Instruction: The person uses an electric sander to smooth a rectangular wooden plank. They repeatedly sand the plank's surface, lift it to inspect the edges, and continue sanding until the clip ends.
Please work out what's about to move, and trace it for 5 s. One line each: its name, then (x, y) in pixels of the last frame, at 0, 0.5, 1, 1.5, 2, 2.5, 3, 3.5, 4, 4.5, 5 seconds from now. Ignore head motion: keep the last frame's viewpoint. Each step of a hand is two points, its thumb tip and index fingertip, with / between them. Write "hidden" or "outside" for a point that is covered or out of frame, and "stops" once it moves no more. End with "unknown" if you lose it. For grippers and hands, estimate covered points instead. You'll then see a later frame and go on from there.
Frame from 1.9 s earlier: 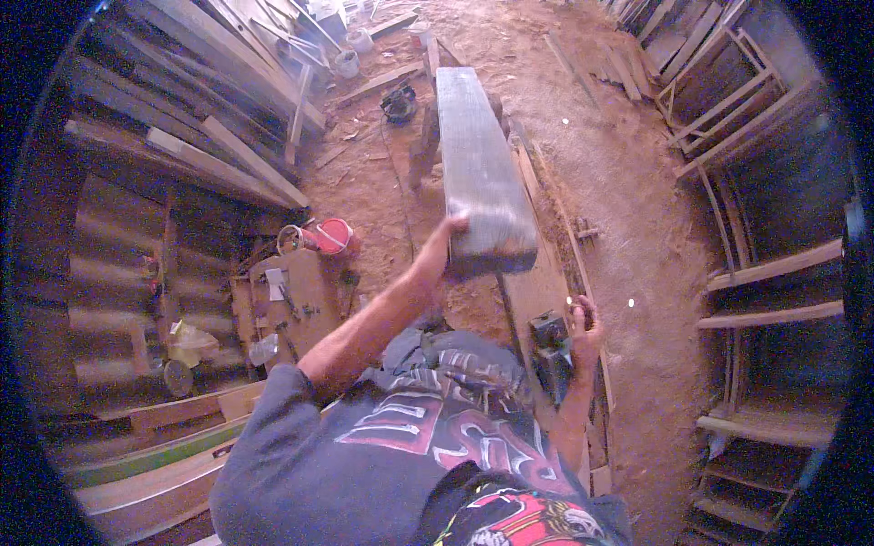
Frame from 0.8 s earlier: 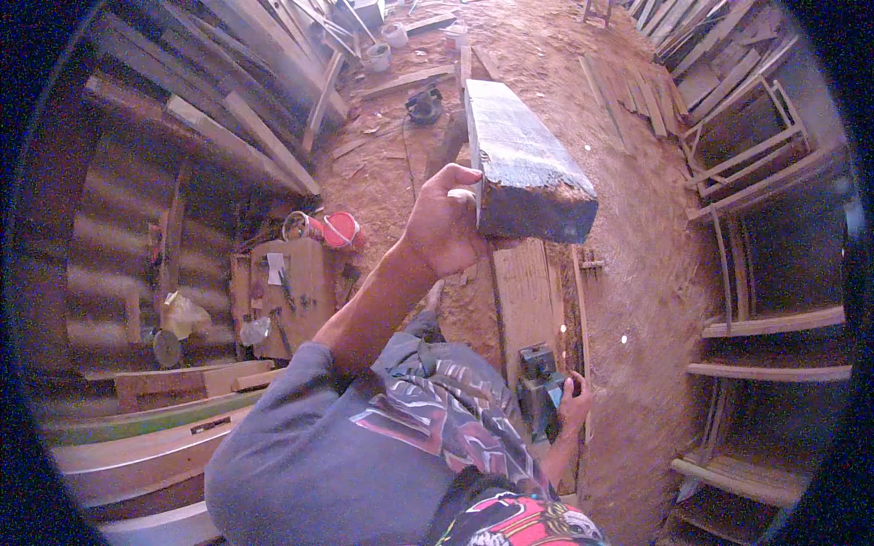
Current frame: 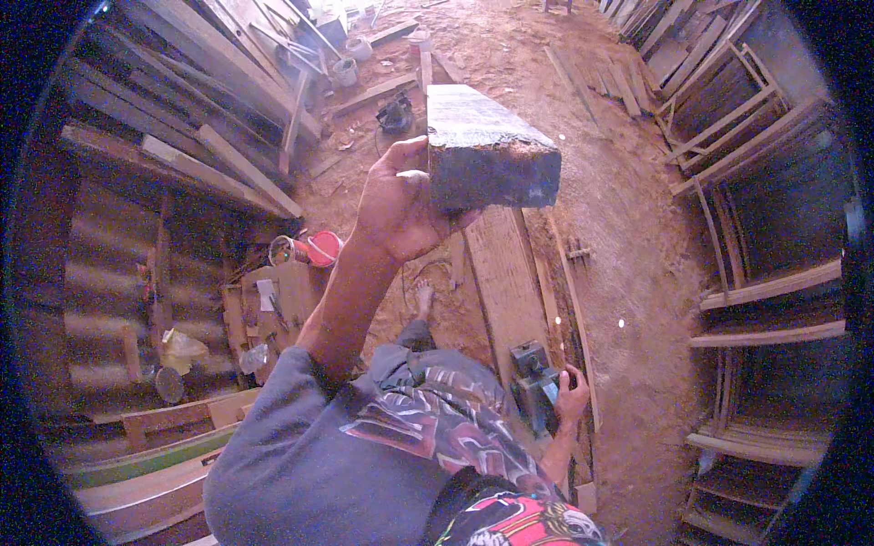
thick dark wooden plank: (482, 130) (480, 131) (477, 194) (495, 217) (502, 212) (489, 201) (495, 210) (491, 207) (484, 210) (479, 210) (486, 196)
teal and grey electric planer (sander): (537, 384) (537, 384) (534, 340) (554, 304) (543, 274) (562, 319) (550, 329) (554, 320) (547, 316) (553, 320) (546, 320)
left hand: (412, 137)/(472, 144) (404, 133)/(466, 137) (474, 249)/(499, 257) (478, 295)/(455, 283) (516, 285)/(496, 278) (498, 290)/(467, 277) (465, 275)/(434, 241) (449, 261)/(441, 256) (441, 258)/(430, 259) (473, 282)/(454, 287) (500, 264)/(471, 269)
right hand: (565, 372)/(568, 367) (563, 376)/(567, 371) (562, 376)/(563, 376) (561, 388)/(570, 390) (577, 369)/(585, 373) (592, 388)/(585, 398) (600, 386)/(593, 397) (599, 385)/(593, 396) (598, 383)/(591, 394) (597, 386)/(590, 399) (599, 391)/(590, 408)

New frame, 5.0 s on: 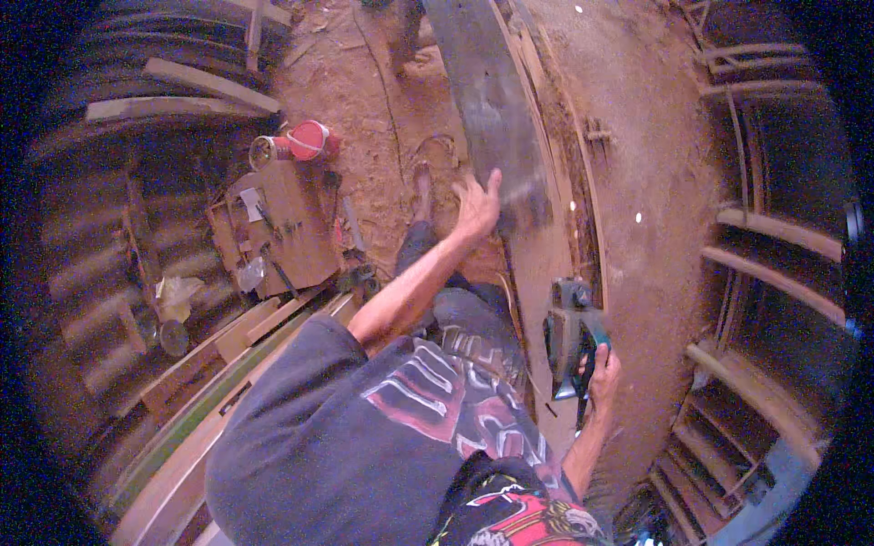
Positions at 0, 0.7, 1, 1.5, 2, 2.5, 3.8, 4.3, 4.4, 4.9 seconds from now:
thick dark wooden plank: (492, 102) (509, 129) (506, 132) (506, 236) stops
teal and grey electric planer (sander): (575, 332) (581, 281) (555, 243) (555, 211) (543, 126) (553, 93) (556, 225) (554, 208) (540, 166) (547, 248)
white power cord: (522, 341) (522, 341) (522, 341) (522, 341) (522, 341) (526, 304) (468, 304) (473, 305) (465, 290) (458, 329)
left hand: (500, 176)/(462, 175) (508, 196)/(480, 175) (488, 186)/(489, 180) (487, 199)/(502, 215) (498, 239)/(505, 239) (516, 337)/(522, 327) (412, 269)/(421, 261) (412, 274)/(421, 267) (401, 274)/(411, 264) (400, 288)/(409, 282)
right hand: (603, 343)/(589, 355) (609, 324)/(607, 299) (592, 276)/(587, 248) (599, 225)/(584, 207) (585, 106)/(565, 126) (593, 101)/(591, 110) (590, 262)/(584, 255) (593, 231)/(584, 226) (578, 172)/(576, 169) (569, 284)/(569, 283)

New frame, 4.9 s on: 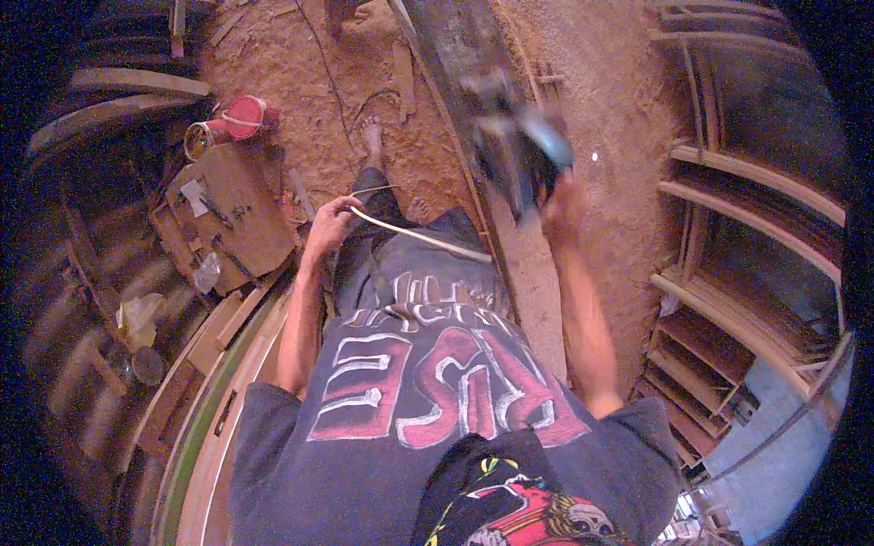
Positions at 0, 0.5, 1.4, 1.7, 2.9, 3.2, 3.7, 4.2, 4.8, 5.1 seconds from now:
teal and grey electric planer (sander): (516, 139) (489, 57) (472, 62) (478, 80) (530, 166) (530, 160) (506, 75) outside outside (543, 60)
white power cord: (414, 235) (409, 202) (401, 212) (393, 223) (420, 239) (423, 230) (402, 205) (400, 162) (415, 124) (406, 167)
left hand: (349, 216)/(360, 208) (343, 214)/(353, 204) (338, 222)/(347, 212) (332, 224)/(338, 217) (349, 218)/(355, 207) (383, 194)/(362, 198) (356, 171)/(352, 188) (350, 154)/(343, 171) (355, 140)/(346, 154) (355, 126)/(345, 141)
right hand: (550, 177)/(550, 179) (525, 64)/(530, 64) (518, 68)/(514, 78) (510, 95)/(512, 97) (565, 203)/(559, 196) (570, 197)/(563, 191) (548, 88)/(546, 96) outside outside (593, 83)/(576, 94)

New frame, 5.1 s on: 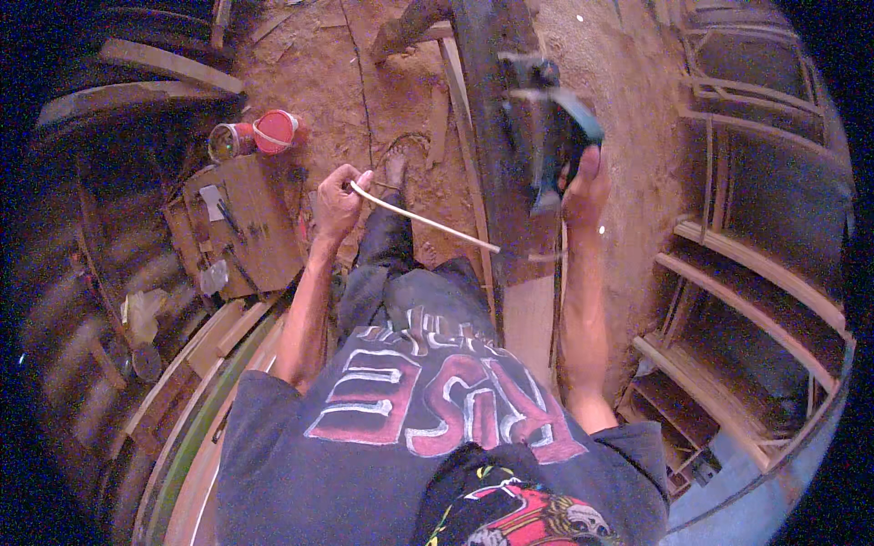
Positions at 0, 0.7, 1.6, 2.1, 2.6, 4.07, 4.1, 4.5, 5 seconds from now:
teal and grey electric planer (sander): (545, 126) (508, 140) (539, 155) (534, 17) (529, 88) (506, 48) (506, 33) outside (561, 189)
white power cord: (417, 218) (411, 250) (416, 233) (435, 186) (410, 209) (415, 200) (417, 192) (421, 165) (459, 259)
left hand: (370, 174)/(359, 188) (371, 206)/(357, 217) (380, 190)/(366, 197) (379, 180)/(366, 186) (355, 194)/(342, 203) (360, 195)/(349, 197) (360, 195)/(349, 198) (362, 190)/(351, 192) (539, 150)/(528, 121)
right hand: (588, 148)/(573, 158) (546, 174)/(538, 176) (567, 206)/(562, 204) (576, 16)/(565, 38) (566, 63)/(553, 70) (552, 39)/(542, 55) (551, 19)/(541, 37) outside/(554, 3) (591, 238)/(577, 233)

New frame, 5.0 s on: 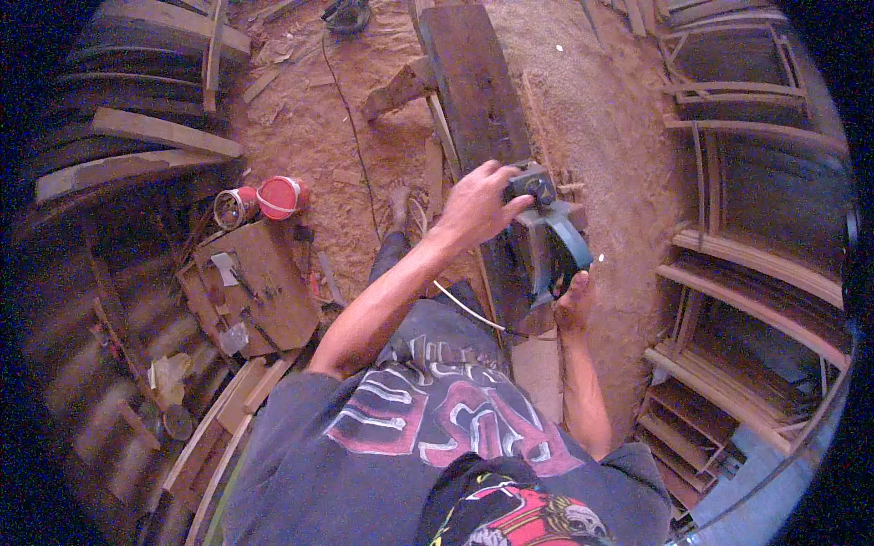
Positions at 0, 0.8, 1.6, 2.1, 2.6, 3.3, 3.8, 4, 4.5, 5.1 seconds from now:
teal and grey electric planer (sander): (549, 232) (532, 125) (517, 101) (518, 161) (497, 112) (483, 61) (498, 219) (492, 179) (468, 68) (475, 183)
white power cord: (462, 306) (462, 306) (450, 258) (431, 287) (416, 265) (419, 244) (415, 307) (418, 296) (410, 234) (415, 306)
left hand: (525, 201)/(514, 173) (505, 66)/(514, 62) (423, 271)/(418, 262) (397, 269)/(385, 270) (380, 260)/(372, 260) (379, 266)/(374, 263) (381, 277)/(375, 275) (383, 276)/(377, 274) (371, 262)/(365, 259) (377, 294)/(371, 291)
right hand: (579, 273)/(568, 266) (571, 146)/(564, 161) (561, 100)/(555, 107) (564, 183)/(551, 197) (535, 120)/(534, 131) (517, 50)/(522, 73) (536, 252)/(526, 260) (530, 210)/(523, 224) (489, 31)/(494, 47) (503, 195)/(504, 206)

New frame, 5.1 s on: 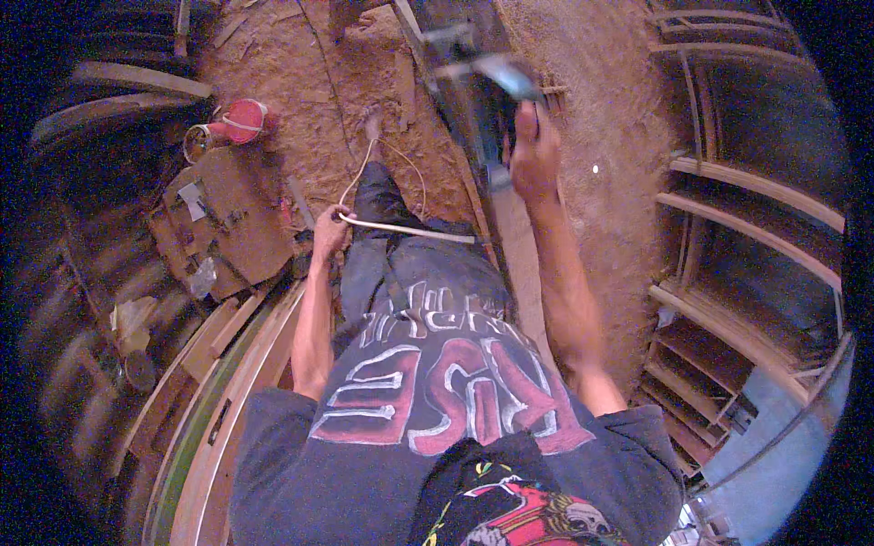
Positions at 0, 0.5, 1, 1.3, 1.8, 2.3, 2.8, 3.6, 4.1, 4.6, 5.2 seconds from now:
teal and grey electric planer (sander): (485, 96) (504, 151) (510, 64) (542, 209) (514, 60) (530, 147) (544, 179) outside outside (539, 143) outside
white power cord: (399, 229) (415, 231) (408, 191) (428, 235) (412, 189) (418, 222) (432, 227) (418, 168) (427, 103) (408, 215) (418, 151)
left hand: (354, 216)/(347, 214) (370, 212)/(364, 208) (353, 206)/(350, 202) (379, 210)/(376, 203) (357, 211)/(356, 206) (355, 213)/(362, 206) (366, 206)/(372, 200) (356, 214)/(363, 203) (375, 193)/(382, 175) (340, 196)/(346, 188) (349, 189)/(357, 176)
right hand: (521, 114)/(515, 126) (548, 193)/(540, 191) (543, 60)/(540, 63) (574, 253)/(562, 244) (546, 45)/(545, 54) (568, 185)/(560, 173) (582, 218)/(571, 212) outside outside (571, 201)/(564, 199) outside

